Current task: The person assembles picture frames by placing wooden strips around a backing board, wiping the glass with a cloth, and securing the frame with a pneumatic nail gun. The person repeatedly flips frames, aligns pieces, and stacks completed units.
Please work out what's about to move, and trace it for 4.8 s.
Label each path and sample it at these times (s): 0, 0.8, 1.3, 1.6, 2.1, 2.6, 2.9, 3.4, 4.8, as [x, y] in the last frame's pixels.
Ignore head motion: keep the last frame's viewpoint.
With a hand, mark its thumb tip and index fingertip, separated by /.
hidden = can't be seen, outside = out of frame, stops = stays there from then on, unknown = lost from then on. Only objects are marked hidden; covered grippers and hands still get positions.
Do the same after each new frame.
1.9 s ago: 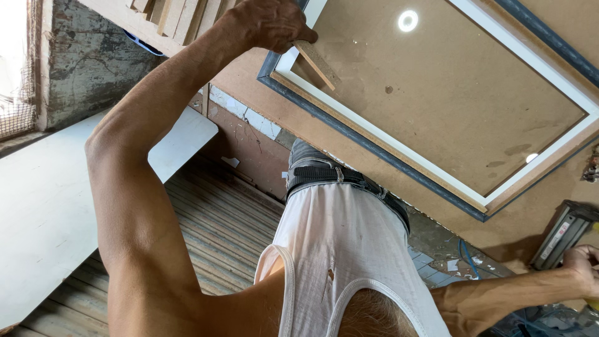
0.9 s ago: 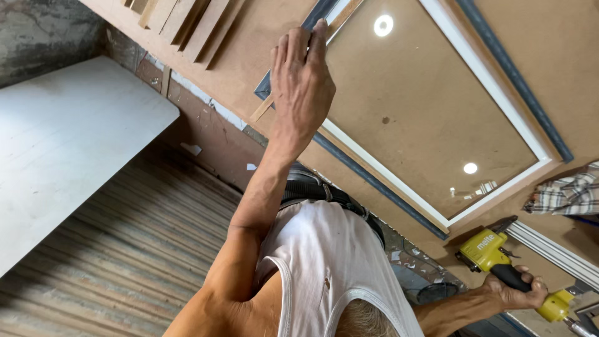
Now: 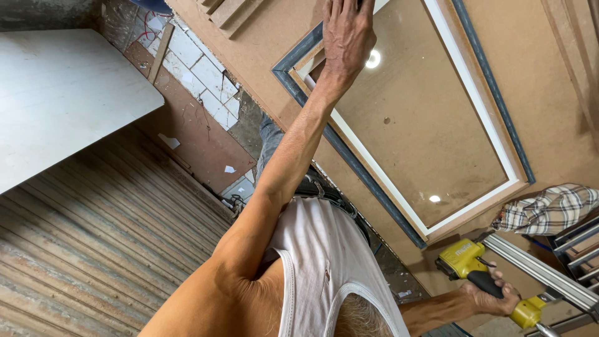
yellow pneumatic nail gun: [487, 270] [555, 170] [459, 29] [459, 26] [465, 32] [395, 83] [390, 84] [411, 108] [466, 283]
plaid cloth: [545, 210] [545, 210] [545, 210] [545, 210] [545, 210] [545, 210] [545, 210] [545, 210] [532, 219]
short wooden strip: [315, 52] [311, 60] outside outside [379, 3] [357, 15] stops
left hand: [351, 18]/outside [361, 12]/[362, 2] [369, 25]/[366, 5] [371, 28]/[367, 7] [371, 30]/[368, 7] [320, 71]/[317, 52] [322, 69]/[320, 50] [325, 65]/[320, 55] [280, 32]/[278, 17]
right hand: [517, 290]/[514, 291] [549, 196]/[563, 190] [460, 65]/[471, 60] [463, 63]/[473, 59] [468, 67]/[478, 61] [404, 117]/[411, 112] [406, 116]/[411, 109] [424, 144]/[430, 136] [542, 201]/[568, 197]

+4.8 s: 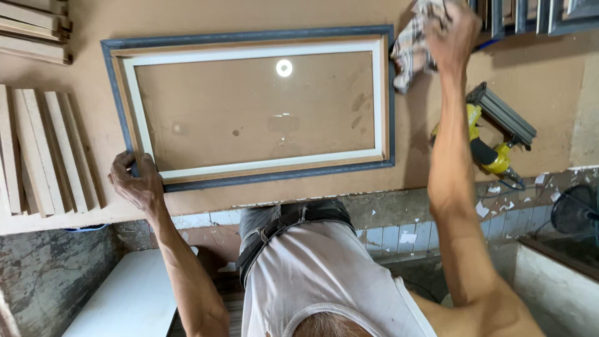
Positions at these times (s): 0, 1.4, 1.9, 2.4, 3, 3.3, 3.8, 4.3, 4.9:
plaid cloth: [415, 42] [222, 142] [195, 144] [322, 124] [356, 124] [348, 127] [305, 116] [257, 155] [303, 115]
right hand: [425, 14]/outside [229, 147]/[205, 130] [180, 151]/[166, 116] [297, 127]/[331, 101] [342, 136]/[371, 102] [333, 137]/[365, 104] [275, 117]/[296, 80] [245, 147]/[264, 127] [283, 122]/[293, 81]

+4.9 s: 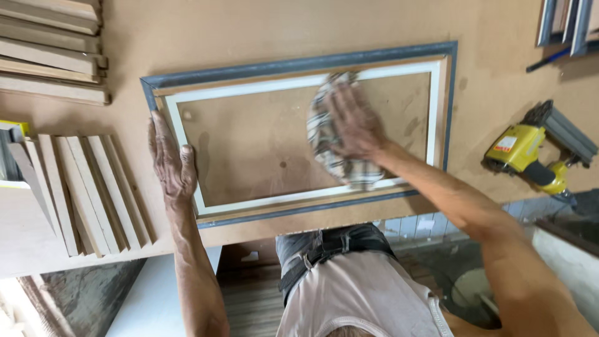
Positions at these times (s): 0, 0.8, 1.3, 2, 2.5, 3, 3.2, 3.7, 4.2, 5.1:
plaid cloth: [342, 131] outside outside stops
backing board with black and gold calligraphy: hidden outside outside outside outside [307, 90] [308, 106] [309, 106] [300, 134] [299, 126]
left hand: [187, 148]/[157, 116] [176, 86]/[132, 56] [223, 80]/[194, 46] outside [34, 35]/outside [179, 145]/[170, 130] [193, 164]/[178, 152] [196, 166]/[180, 155] [177, 146]/[155, 124] [200, 154]/[160, 131]
right hand: [321, 139]/[330, 93] outside outside outside [516, 6]/outside [454, 99]/[447, 82] [446, 124]/[449, 98] [437, 132]/[450, 105] [439, 164]/[442, 142] [427, 111]/[443, 80]

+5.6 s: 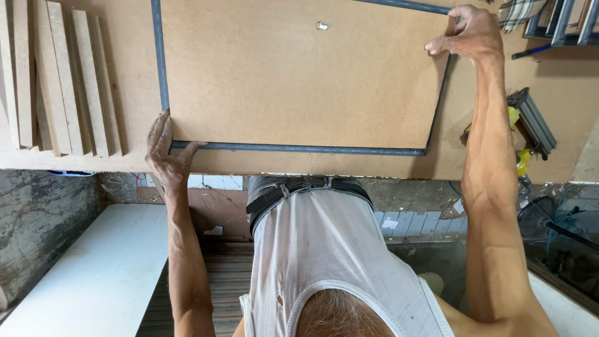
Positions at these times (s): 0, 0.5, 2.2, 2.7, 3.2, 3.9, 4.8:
yellow pneumatic nail gun: [526, 129] [526, 129] [469, 167] [455, 172] [476, 139] [478, 112] [474, 47]
backing board with black and gold calligraphy: [299, 70] [300, 68] [286, 97] stops
right hand: [426, 46]/[453, 8] [423, 50]/[451, 10] [460, 192]/[465, 163] [453, 199]/[455, 171] [470, 172]/[477, 151] [476, 145]/[483, 120] [468, 73]/[463, 57]

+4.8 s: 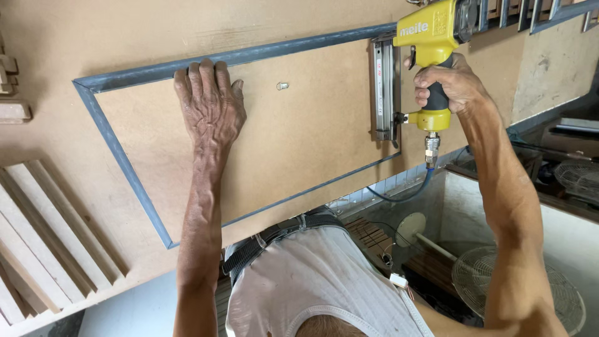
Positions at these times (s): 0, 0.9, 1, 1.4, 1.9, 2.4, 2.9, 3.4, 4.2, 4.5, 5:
yellow pneumatic nail gun: [423, 66] [366, 74] [364, 74] [297, 79] [260, 73] [215, 104] [181, 114] [212, 169] [262, 192] [293, 199] [306, 201]
left hand: [242, 83]/[218, 64] [250, 81]/[228, 68] [251, 80]/[230, 66] [202, 98]/[161, 69] [212, 96]/[169, 65] [173, 142]/[122, 128] [175, 148]/[147, 141] [197, 196]/[171, 192] [203, 208]/[181, 197] [204, 219]/[203, 202] [208, 210]/[209, 199]
right hand: [420, 81]/[411, 65] [363, 103]/[354, 85] [361, 102]/[354, 85] [303, 115]/[290, 93] [269, 112]/[254, 89] [235, 141]/[215, 118] [206, 149]/[186, 128] [240, 200]/[214, 174] [284, 221]/[261, 203] [306, 225]/[300, 219] [319, 229]/[316, 222]

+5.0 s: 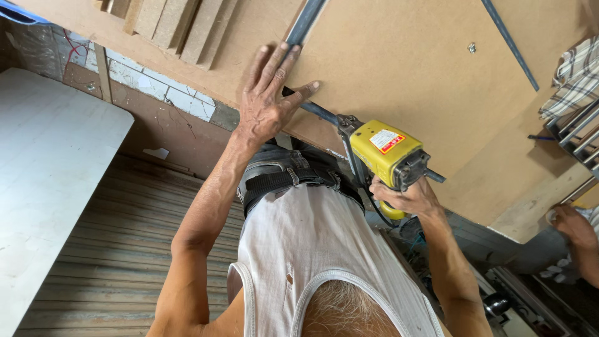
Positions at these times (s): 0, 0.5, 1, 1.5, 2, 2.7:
yellow pneumatic nail gun: [386, 159] [403, 189] [397, 188] [414, 201] [430, 213] [437, 215]
left hand: [303, 94]/[320, 85] [351, 136]/[375, 123] [353, 134]/[376, 124] [362, 140]/[378, 125] [397, 162]/[413, 152] [397, 165]/[414, 154]
right hand: [375, 189]/[377, 181] [389, 213]/[389, 198] [383, 210]/[384, 207] [399, 222]/[402, 203] [413, 230]/[417, 211] [421, 235]/[425, 215]

